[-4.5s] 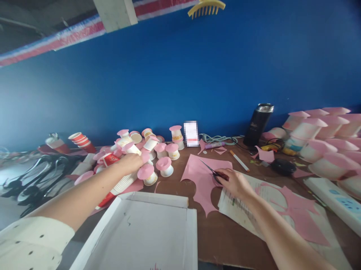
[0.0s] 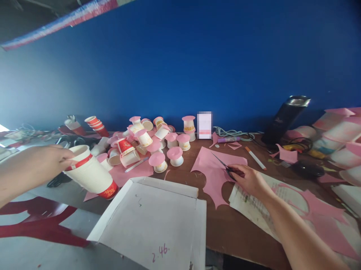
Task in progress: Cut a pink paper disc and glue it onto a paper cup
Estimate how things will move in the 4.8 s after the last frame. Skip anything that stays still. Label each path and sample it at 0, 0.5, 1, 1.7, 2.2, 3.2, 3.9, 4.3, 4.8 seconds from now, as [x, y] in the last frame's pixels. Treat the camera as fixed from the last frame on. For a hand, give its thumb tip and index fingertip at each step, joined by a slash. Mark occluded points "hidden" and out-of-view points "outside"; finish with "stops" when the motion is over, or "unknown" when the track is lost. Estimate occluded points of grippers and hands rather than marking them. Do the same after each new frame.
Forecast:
red and white paper cup: hidden hidden [178, 150] [220, 146] [219, 144] [221, 149] [221, 148] [218, 145] [225, 149]
black-handled scissors: [227, 167] [227, 168] [230, 165] [236, 164] [236, 163] [241, 157] stops
white marker pen: [256, 158] [256, 158] [256, 158] [256, 158] [256, 158] [256, 158] [253, 155] [246, 148] [236, 159]
orange marker cap: [248, 149] [248, 149] [248, 149] [248, 149] [248, 149] [248, 149] [247, 149] [252, 134] [255, 164]
printed white paper sheet: [285, 210] [285, 210] [285, 210] [285, 210] [285, 210] [289, 236] [272, 229] stops
pink paper offcuts: [322, 218] [322, 218] [322, 218] [322, 218] [322, 218] [318, 228] [309, 221] stops
right hand: [230, 172]/[227, 166] [231, 172]/[227, 166] [233, 170]/[229, 164] [237, 168]/[232, 165] [244, 162]/[236, 161] [251, 248]/[253, 210] [256, 157]/[259, 155] [247, 147]/[243, 151] [234, 153]/[233, 155]

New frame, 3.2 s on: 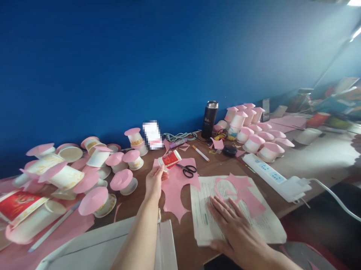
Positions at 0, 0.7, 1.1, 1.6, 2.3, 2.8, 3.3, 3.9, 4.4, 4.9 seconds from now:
red and white paper cup: [170, 159] [169, 158] [166, 156] [173, 157] [166, 153] [166, 153] [166, 153] [166, 153] [169, 146] [179, 164]
white marker pen: [201, 154] [199, 151] [192, 148] [186, 162] [180, 187] [182, 174] [197, 157] [188, 161] [192, 161] [190, 158]
orange marker cap: [194, 147] [194, 147] [193, 135] [201, 161] [180, 165] [164, 168] [150, 173] [162, 168] [165, 168] [165, 168]
printed white paper sheet: [232, 211] [224, 211] stops
left hand: [163, 165]/[165, 169] [163, 164]/[166, 168] [165, 164]/[167, 166] [171, 167]/[168, 170] [162, 165]/[164, 164] [162, 164]/[166, 168] [150, 163]/[156, 166] [157, 162]/[152, 157] [161, 144]/[161, 148] [182, 173]/[180, 171]
right hand: [215, 243]/[208, 205] [200, 153]/[202, 151] [191, 148]/[190, 152] [181, 159]/[182, 160] [171, 175]/[175, 189] [171, 174]/[167, 174] [189, 153]/[185, 159] [180, 158]/[179, 156] [187, 155]/[183, 153] [184, 156]/[185, 150]

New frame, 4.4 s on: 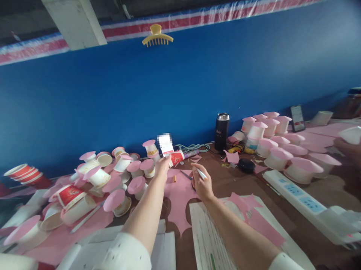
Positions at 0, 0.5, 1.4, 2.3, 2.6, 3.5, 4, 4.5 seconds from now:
red and white paper cup: [176, 157] [181, 175] [165, 175] [163, 176] [170, 176] [162, 174] stops
white marker pen: [200, 173] [198, 171] [194, 173] [196, 172] [191, 177] [194, 177] [190, 186] [191, 184]
left hand: [172, 155]/[172, 159] [189, 185]/[188, 182] [174, 179]/[175, 176] [172, 179]/[173, 176] [181, 184]/[180, 179] [167, 178]/[168, 180] [172, 179]/[170, 179] [172, 179]/[172, 180]
right hand: [194, 168]/[192, 165] [191, 168]/[194, 162] [186, 172]/[189, 163] [187, 170]/[192, 163] [182, 176]/[186, 166] [189, 175]/[188, 164] [181, 183]/[178, 178] [182, 182]/[179, 178]

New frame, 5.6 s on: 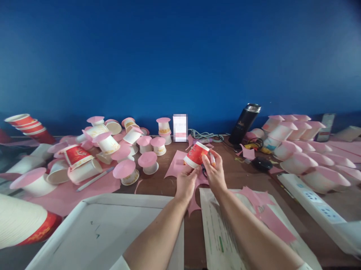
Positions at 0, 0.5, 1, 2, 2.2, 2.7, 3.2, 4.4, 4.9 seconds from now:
red and white paper cup: [196, 155] [199, 159] [187, 154] [189, 154] stops
white marker pen: [212, 157] [214, 160] [210, 168] stops
left hand: [202, 165]/[202, 164] [192, 163]/[191, 162] [187, 162]/[185, 160] [193, 163]/[191, 162] [193, 163]/[191, 162] [194, 163]/[194, 160] [194, 163]/[196, 161] stops
right hand: [204, 156]/[209, 150] [206, 156]/[208, 151] [202, 166]/[199, 159] [199, 166]/[196, 162] [199, 166]/[196, 163] [200, 165]/[197, 162] [201, 164]/[198, 162] [200, 165]/[197, 164] [200, 166]/[197, 165]

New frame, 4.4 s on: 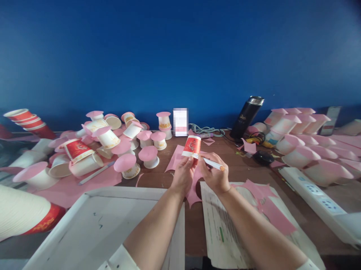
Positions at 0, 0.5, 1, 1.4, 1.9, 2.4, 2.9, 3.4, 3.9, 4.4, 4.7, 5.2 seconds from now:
left hand: [195, 156]/[197, 156] [195, 156]/[197, 156] [193, 157]/[194, 157] [193, 156]/[194, 155] [189, 155]/[190, 154] [191, 156]/[191, 154] [191, 155]/[190, 154] [192, 155]/[193, 154] [190, 155]/[190, 155] [188, 154]/[188, 153] stops

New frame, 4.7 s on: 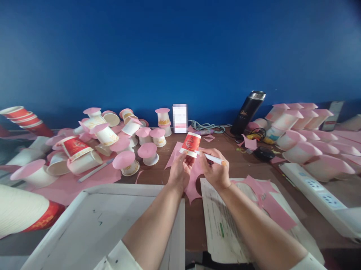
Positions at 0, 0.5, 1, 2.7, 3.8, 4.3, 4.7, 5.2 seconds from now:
left hand: [186, 150]/[187, 149] [185, 151]/[185, 149] [184, 151]/[184, 149] [193, 154]/[191, 152] [191, 152]/[190, 149] stops
right hand: [202, 153]/[200, 153] [203, 153]/[200, 154] [202, 153]/[200, 153] [209, 147]/[209, 140] [202, 155]/[198, 154] [201, 156]/[198, 155] stops

